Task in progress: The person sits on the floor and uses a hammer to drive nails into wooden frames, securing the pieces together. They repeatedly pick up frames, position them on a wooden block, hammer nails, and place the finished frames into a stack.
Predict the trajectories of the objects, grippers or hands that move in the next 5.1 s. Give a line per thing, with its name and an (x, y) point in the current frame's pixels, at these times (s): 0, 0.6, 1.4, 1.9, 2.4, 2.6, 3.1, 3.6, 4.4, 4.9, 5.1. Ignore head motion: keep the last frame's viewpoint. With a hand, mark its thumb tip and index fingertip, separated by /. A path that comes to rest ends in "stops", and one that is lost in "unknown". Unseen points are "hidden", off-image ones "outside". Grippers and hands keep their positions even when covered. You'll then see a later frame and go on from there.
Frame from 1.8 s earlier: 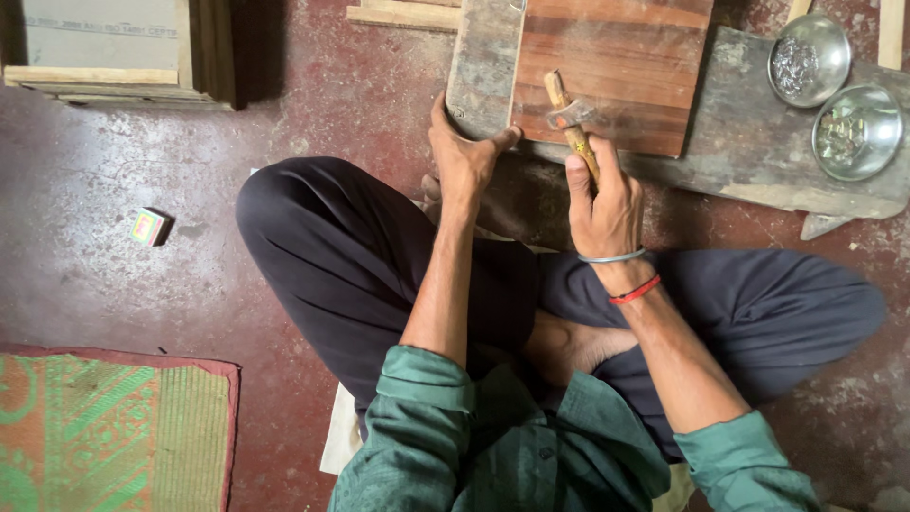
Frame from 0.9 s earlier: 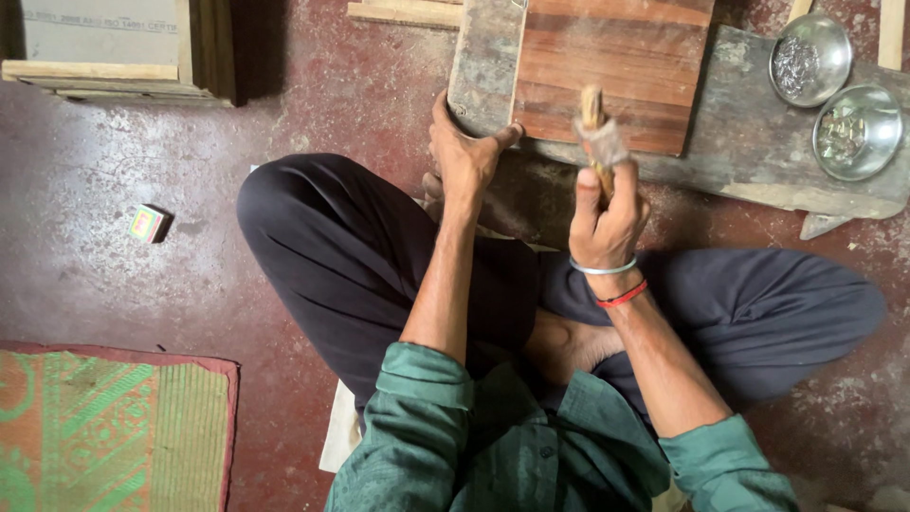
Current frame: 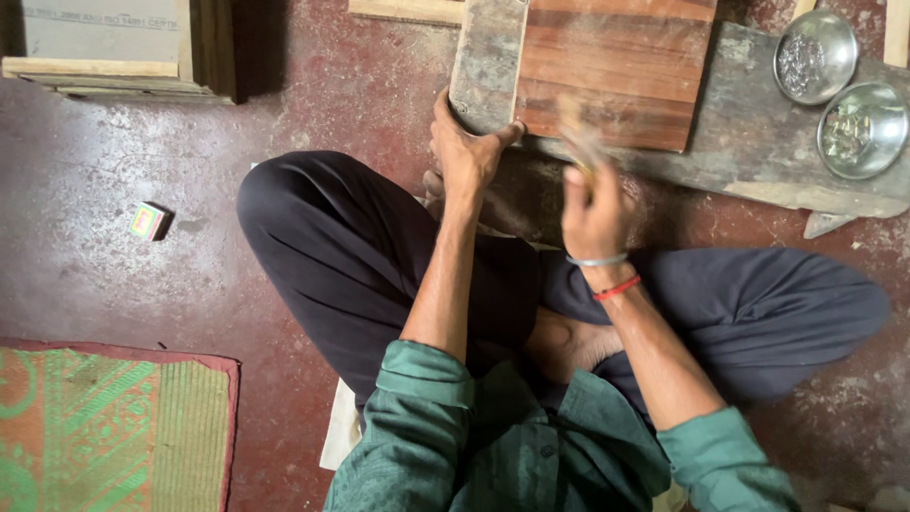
small hammer with wooden handle: (582, 146) (564, 124) (576, 130) (585, 126) (742, 119) (728, 121) (850, 87) (837, 49) (660, 193) (653, 218) (656, 221)
left hand: (521, 128)/(454, 87) (518, 127)/(447, 85) (515, 127)/(447, 86) (518, 130)/(447, 88) (524, 129)/(510, 100) (525, 126)/(508, 105) (516, 136)/(499, 114) (525, 127)/(508, 104) (604, 228)/(626, 194) (594, 237)/(606, 211) (597, 231)/(600, 212)
right hand: (576, 165)/(581, 138) (563, 153)/(569, 144) (571, 154)/(577, 139) (581, 153)/(591, 151) (743, 124)/(726, 114) (731, 130)/(701, 135) (826, 82)/(856, 69) (808, 62)/(836, 50) (618, 215)/(640, 201) (606, 232)/(632, 228) (614, 237)/(637, 233)

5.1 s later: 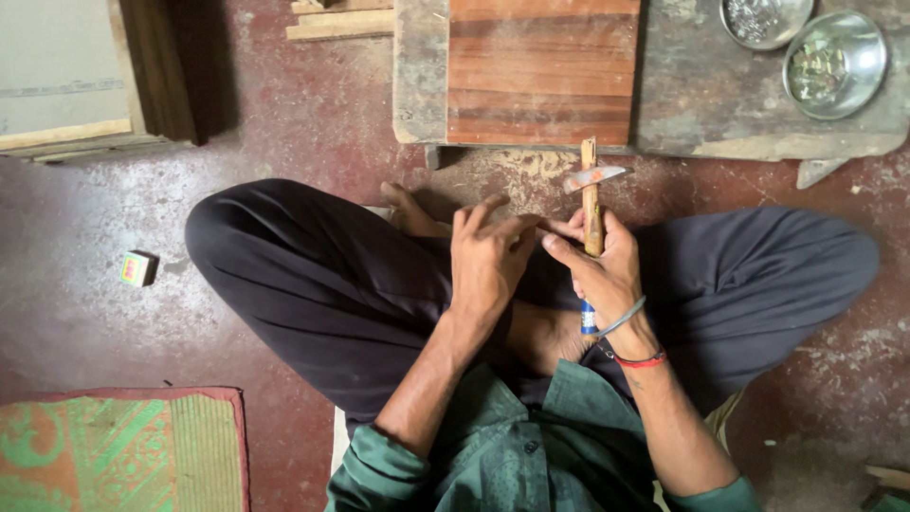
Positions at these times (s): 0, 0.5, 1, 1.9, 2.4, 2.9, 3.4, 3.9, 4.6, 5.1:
small hammer with wooden handle: (591, 218) (604, 252) (600, 213) (553, 146) (561, 139) (555, 143) (550, 144) (555, 140) (565, 135) (588, 140)
left hand: (534, 235)/(533, 216) (541, 139)/(531, 142) (539, 143)/(528, 141) (535, 149)/(527, 137) (533, 146)/(527, 137) (534, 146)/(526, 137) (533, 146)/(526, 135) (530, 146)/(524, 137) (518, 140)/(512, 115) (500, 140)/(511, 106)
right hand: (550, 241)/(575, 232) (572, 262)/(584, 257) (589, 218)/(576, 227) (555, 162)/(563, 163) (558, 157)/(568, 158) (555, 159)/(566, 166) (550, 160)/(558, 154) (554, 158)/(562, 156) (563, 152)/(569, 150) (575, 166)/(582, 156)

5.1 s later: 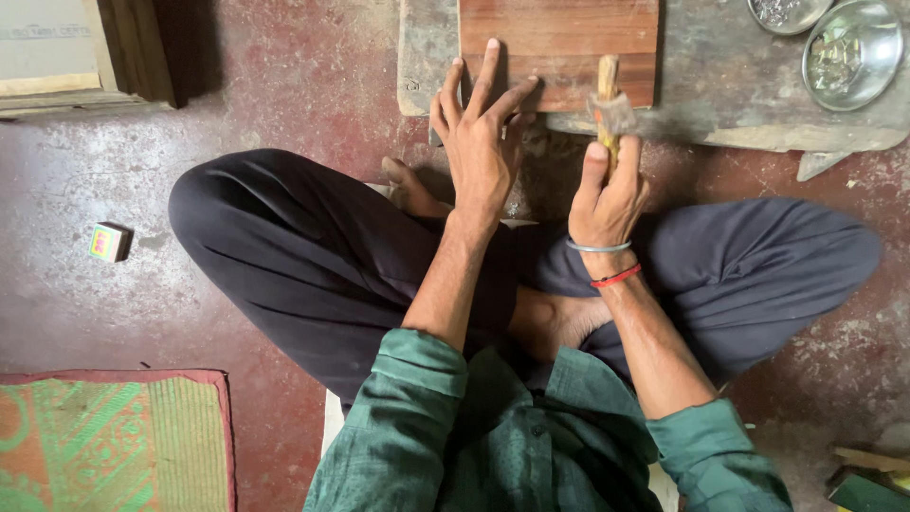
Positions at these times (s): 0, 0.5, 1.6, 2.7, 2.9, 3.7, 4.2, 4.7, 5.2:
small hammer with wooden handle: (609, 124) (616, 117) (680, 115) (615, 118) (619, 82) (566, 63) (584, 55) (641, 82) (726, 99)
left hand: (515, 120)/(531, 85) (522, 118)/(529, 84) (521, 73)/(518, 67) (577, 143)/(576, 164) (545, 137)/(538, 128) (549, 119)/(547, 95) (554, 116)/(548, 101) (553, 121)/(549, 94) (552, 121)/(562, 109)
right hand: (595, 149)/(600, 141) (610, 152)/(610, 130) (676, 132)/(654, 153) (584, 152)/(608, 152) (587, 119)/(609, 117) (561, 96)/(584, 87) (564, 96)/(587, 88) (602, 122)/(620, 118) (671, 127)/(695, 131)

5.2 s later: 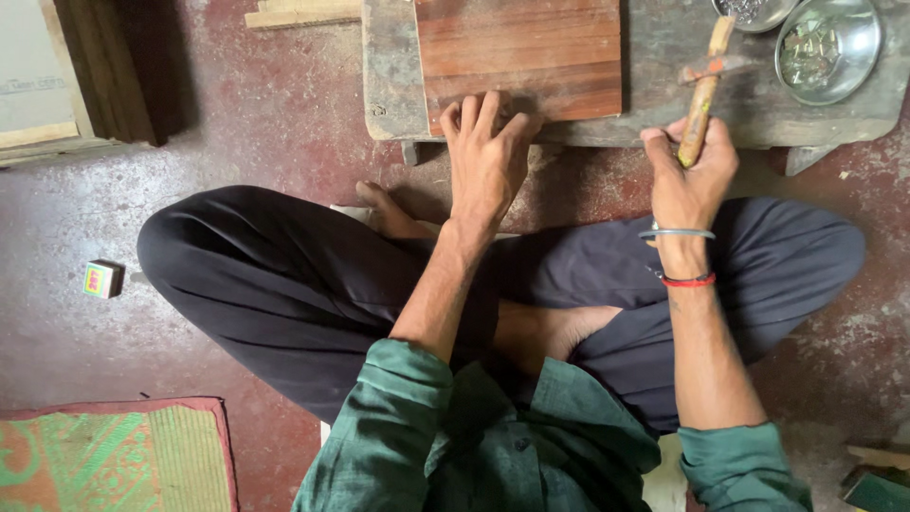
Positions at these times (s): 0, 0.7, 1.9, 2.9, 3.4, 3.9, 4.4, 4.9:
small hammer with wooden handle: (702, 97) (628, 116) (565, 115) (550, 117) (577, 117) (548, 116) (562, 113) (548, 122)
right hand: (648, 128)/(673, 131) (599, 148)/(610, 157) (566, 142)/(573, 158) (552, 139)/(564, 151) (569, 139)/(578, 153) (550, 138)/(564, 151) (559, 138)/(571, 152) (549, 144)/(560, 146)

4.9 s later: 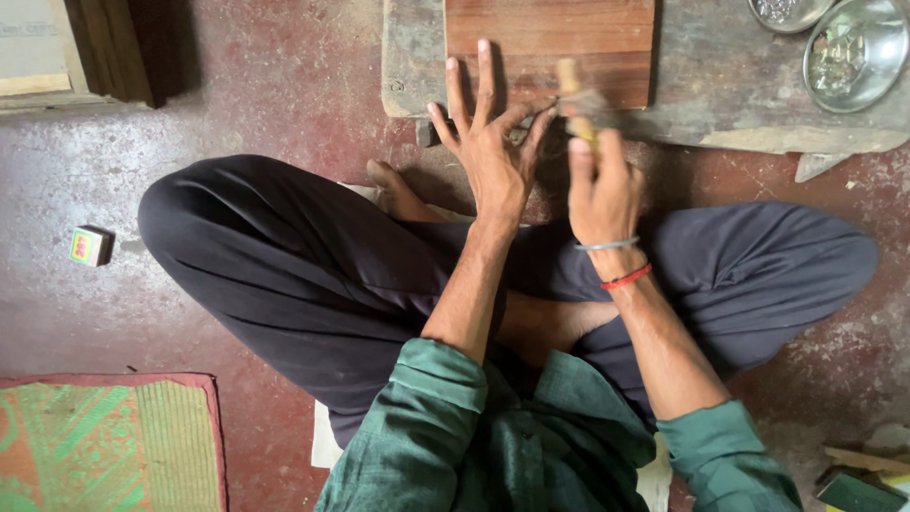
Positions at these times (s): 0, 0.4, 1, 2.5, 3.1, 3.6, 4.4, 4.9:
small hammer with wooden handle: (579, 118) (575, 116) (577, 114) (604, 104) (594, 91) (602, 86) (630, 78) (571, 105)
left hand: (553, 115)/(544, 109) (554, 115)/(548, 104) (555, 114)/(547, 103) (523, 113)/(526, 81) stops
right hand: (579, 141)/(587, 144) (572, 139)/(585, 152) (577, 137)/(585, 146) (595, 128)/(591, 143) (595, 115)/(607, 135) (598, 108)/(610, 134) (617, 115)/(622, 138) (579, 124)/(588, 120)

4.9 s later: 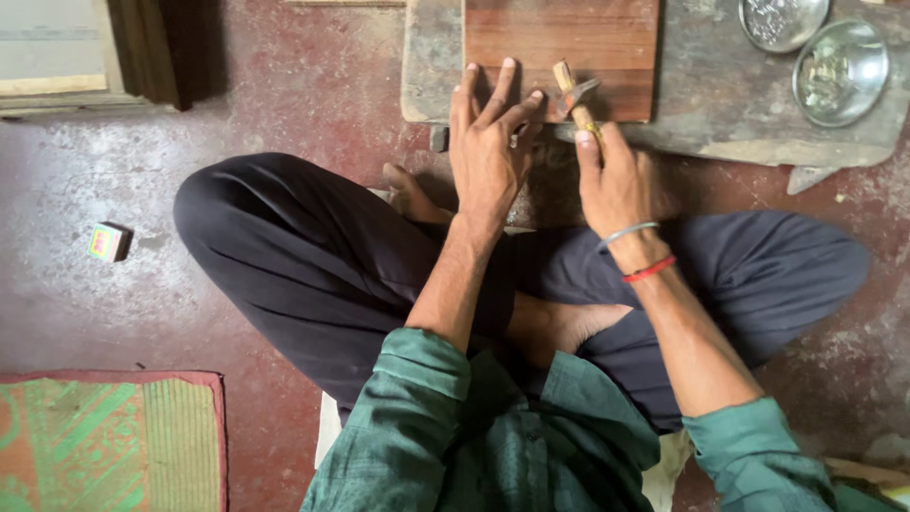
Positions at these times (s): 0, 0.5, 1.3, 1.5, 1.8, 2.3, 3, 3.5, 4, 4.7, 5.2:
small hammer with wooden handle: (580, 112) (618, 93) (630, 100) (588, 110) (592, 117) (580, 108) (699, 98) (697, 180) (723, 166) (588, 227) (608, 215)
frame with reddish-brown wood-grain panel: (560, 53) (560, 53) (560, 53) (560, 53) (560, 53) (560, 53) (615, 31) (604, 77) (594, 105) (609, 52) (587, 56)
left hand: (534, 118)/(536, 92) (529, 122)/(532, 93) (534, 119)/(533, 96) (535, 116)/(533, 95) (536, 120)/(534, 95) (535, 114)/(534, 93) (519, 112)/(492, 68) (511, 160)/(511, 171) (452, 96)/(446, 123) outside outside
right hand: (588, 130)/(596, 128) (613, 126)/(624, 148) (621, 135)/(625, 135) (587, 127)/(603, 136) (597, 132)/(609, 129) (581, 129)/(593, 138) (691, 118)/(670, 115) (693, 190)/(670, 184) (677, 176)/(694, 175) (578, 184)/(579, 187) (580, 185)/(580, 191)

